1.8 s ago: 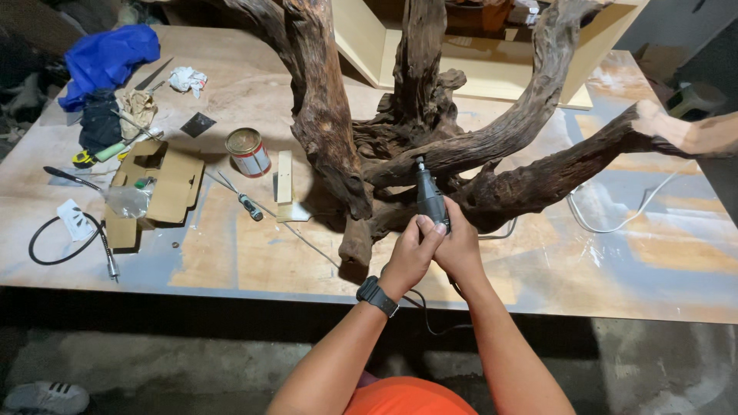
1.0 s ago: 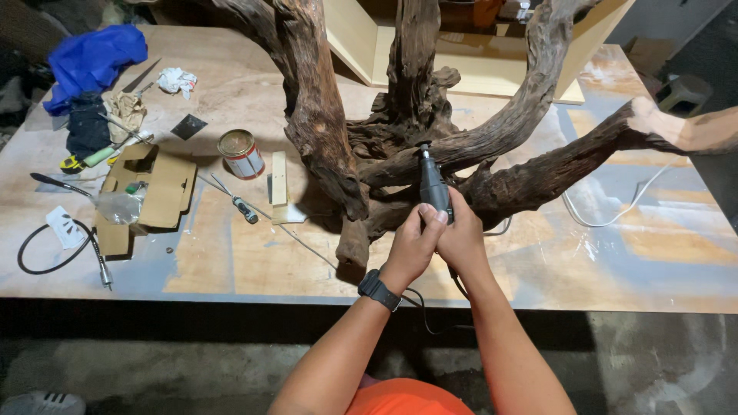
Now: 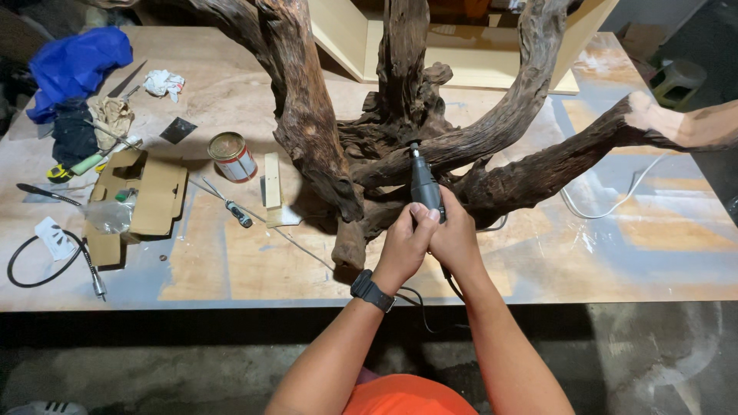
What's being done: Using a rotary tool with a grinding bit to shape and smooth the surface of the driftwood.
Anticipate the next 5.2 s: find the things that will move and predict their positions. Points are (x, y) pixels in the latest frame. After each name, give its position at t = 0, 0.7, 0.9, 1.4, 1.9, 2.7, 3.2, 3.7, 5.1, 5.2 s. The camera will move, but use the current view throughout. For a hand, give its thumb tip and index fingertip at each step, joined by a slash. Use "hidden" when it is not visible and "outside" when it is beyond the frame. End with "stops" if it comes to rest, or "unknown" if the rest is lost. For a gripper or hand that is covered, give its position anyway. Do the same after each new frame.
dark gray corded rotary tool: (427, 195) (435, 200) (431, 201) (425, 201) (417, 203) stops
left hand: (436, 212)/(431, 215) (445, 219)/(438, 222) (438, 219)/(433, 225) (432, 220)/(425, 228) (424, 221)/(419, 230) stops
right hand: (412, 205)/(427, 185) (422, 211)/(437, 191) (419, 212)/(433, 190) (411, 215)/(424, 193) (405, 215)/(418, 193) (402, 217)/(413, 196) stops

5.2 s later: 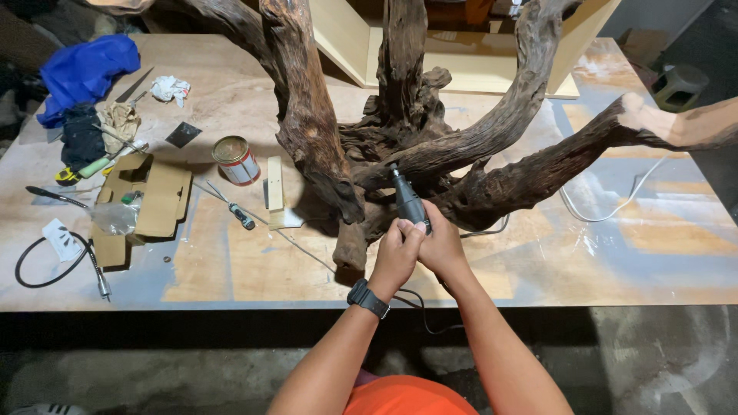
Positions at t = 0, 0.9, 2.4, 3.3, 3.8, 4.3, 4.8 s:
dark gray corded rotary tool: (413, 210) (412, 210) (413, 209) (397, 217) (397, 212) stops
left hand: (422, 225)/(415, 236) (422, 227)/(414, 235) (421, 226)/(416, 232) (396, 218)/(407, 215) (398, 214)/(407, 214) (400, 212)/(410, 219) (397, 209)/(406, 222)
right hand: (400, 224)/(412, 201) (400, 224)/(413, 201) (400, 224)/(413, 199) (387, 228)/(397, 208) (387, 221)/(399, 206) (392, 223)/(403, 210) (387, 217)/(399, 205)

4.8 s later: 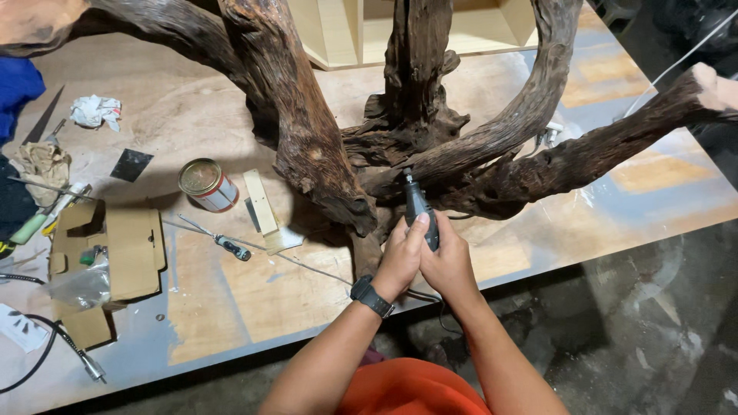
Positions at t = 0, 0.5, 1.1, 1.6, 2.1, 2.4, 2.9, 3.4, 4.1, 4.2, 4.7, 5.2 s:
dark gray corded rotary tool: (421, 217) (415, 217) (416, 217) (416, 216) (419, 216) (420, 214) (430, 213) (426, 208) (431, 205) stops
left hand: (423, 217)/(430, 226) (415, 217)/(425, 226) (416, 215)/(426, 224) (418, 214)/(429, 221) (423, 214)/(433, 224) (424, 212)/(434, 224) (432, 210)/(440, 220) (426, 201)/(439, 213) (428, 200)/(439, 211) (429, 200)/(440, 211) stops
right hand: (415, 229)/(421, 210) (409, 228)/(415, 211) (411, 229)/(417, 212) (412, 228)/(417, 212) (414, 230)/(419, 213) (417, 230)/(422, 213) (425, 226)/(431, 208) (422, 221)/(431, 203) (429, 219)/(436, 202) stops

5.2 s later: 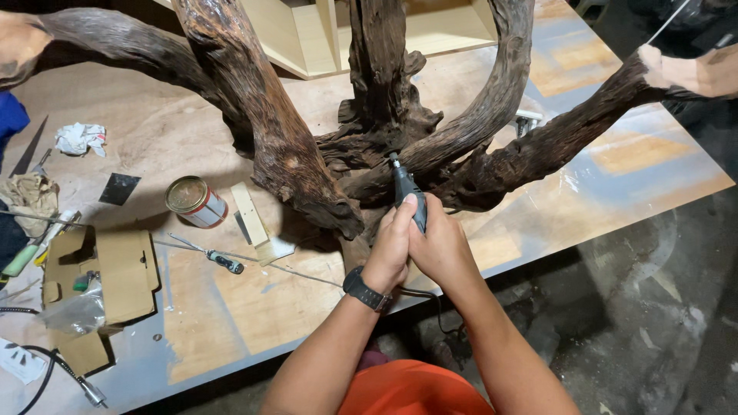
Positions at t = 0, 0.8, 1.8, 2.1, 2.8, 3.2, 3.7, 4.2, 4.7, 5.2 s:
dark gray corded rotary tool: (411, 201) (408, 207) (413, 203) (404, 208) (399, 212) (405, 208) (410, 205) (417, 200) stops
left hand: (414, 196)/(424, 206) (409, 201)/(421, 209) (414, 197)/(426, 207) (407, 207)/(415, 212) (394, 210)/(409, 219) (402, 209)/(415, 216) (407, 203)/(421, 213) (414, 196)/(429, 208) stops
right hand: (406, 216)/(418, 199) (404, 221)/(414, 204) (406, 217)/(419, 202) (396, 225)/(406, 200) (389, 228)/(398, 209) (393, 223)/(402, 203) (404, 221)/(409, 200) stops

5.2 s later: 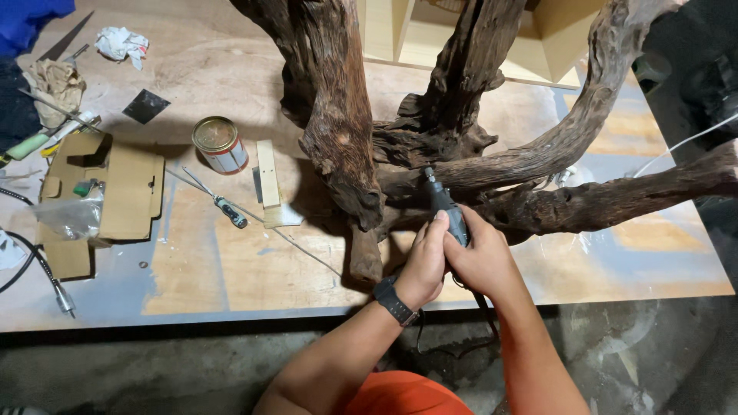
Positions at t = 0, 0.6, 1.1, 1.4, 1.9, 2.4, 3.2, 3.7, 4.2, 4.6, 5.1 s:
dark gray corded rotary tool: (450, 216) (449, 215) (444, 218) (441, 219) (433, 221) (438, 219) (426, 224) (434, 219) (431, 220) (425, 223) (425, 222)
left hand: (445, 213)/(457, 221) (442, 212)/(457, 217) (437, 216)/(453, 220) (436, 218)/(449, 220) (428, 217)/(442, 218) (433, 215)/(446, 219) (420, 219)/(432, 225) (432, 212)/(442, 220) (433, 214)/(443, 222) (423, 216)/(434, 224) (421, 217)/(433, 223)
right hand: (438, 230)/(447, 209) (439, 233)/(446, 206) (434, 236)/(443, 208) (432, 237)/(440, 209) (424, 237)/(432, 211) (426, 233)/(434, 208) (416, 238)/(422, 217) (421, 232)/(430, 208) (418, 232)/(426, 209) (414, 234)/(422, 211) (412, 234)/(423, 210)

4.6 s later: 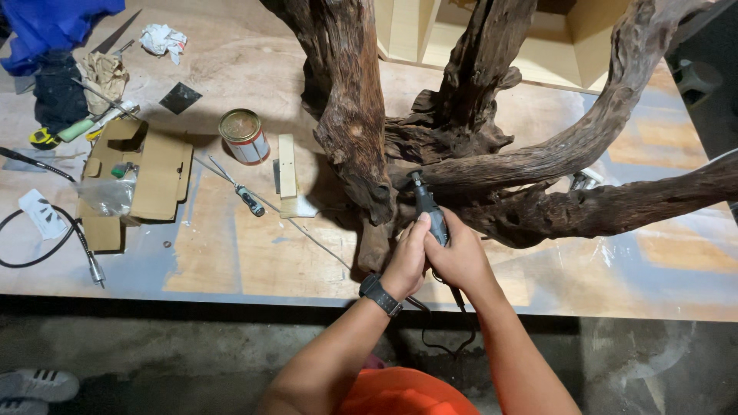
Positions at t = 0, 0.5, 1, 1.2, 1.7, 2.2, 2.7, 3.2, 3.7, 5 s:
dark gray corded rotary tool: (432, 219) (432, 218) (429, 217) (426, 217) (425, 218) (416, 221) (424, 218) (418, 219) stops
left hand: (431, 212)/(442, 221) (429, 214)/(441, 221) (432, 212)/(443, 222) (426, 212)/(438, 220) (426, 211)/(437, 220) (417, 216)/(429, 221) (421, 215)/(432, 218) (418, 214)/(429, 219) (409, 214)/(420, 224) (417, 212)/(425, 227)
right hand: (420, 229)/(430, 207) (417, 229)/(432, 206) (415, 229)/(428, 205) (415, 228)/(427, 206) (413, 229)/(425, 207) (404, 231)/(417, 209) (409, 225)/(423, 212) (405, 226)/(419, 214) (398, 225)/(408, 214) (404, 225)/(417, 212)

